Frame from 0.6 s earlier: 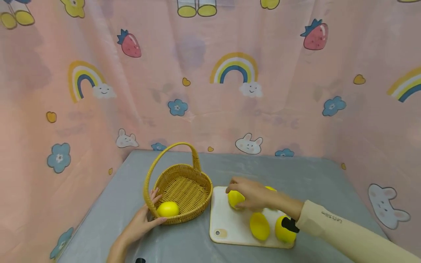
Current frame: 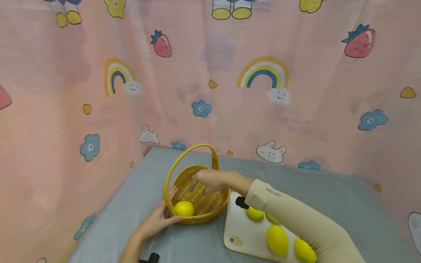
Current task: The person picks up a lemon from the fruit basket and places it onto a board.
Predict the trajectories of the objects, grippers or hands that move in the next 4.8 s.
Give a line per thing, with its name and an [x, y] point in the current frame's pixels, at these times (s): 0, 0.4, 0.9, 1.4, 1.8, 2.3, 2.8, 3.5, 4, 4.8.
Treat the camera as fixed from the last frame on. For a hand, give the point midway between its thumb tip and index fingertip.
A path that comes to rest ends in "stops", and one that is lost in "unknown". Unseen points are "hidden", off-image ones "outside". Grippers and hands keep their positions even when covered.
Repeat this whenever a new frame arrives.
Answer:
yellow lemon: [184, 210] [184, 210] [185, 209] [189, 208] [189, 208] [191, 206] [197, 202] [221, 204] [240, 216] [253, 232]
right hand: [202, 193] [190, 201] [190, 207] [195, 210] [193, 211] [193, 208] [199, 201] [222, 205] [242, 216] [254, 230]

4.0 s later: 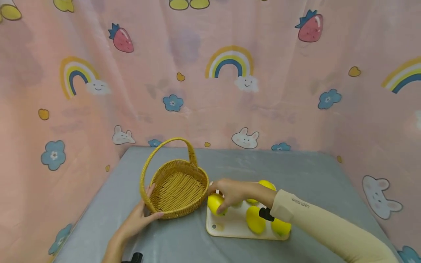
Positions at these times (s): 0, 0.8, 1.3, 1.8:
yellow lemon: [216, 205] [230, 217] [230, 218] [226, 217]
right hand: [218, 204] [231, 215] [232, 217] [242, 200]

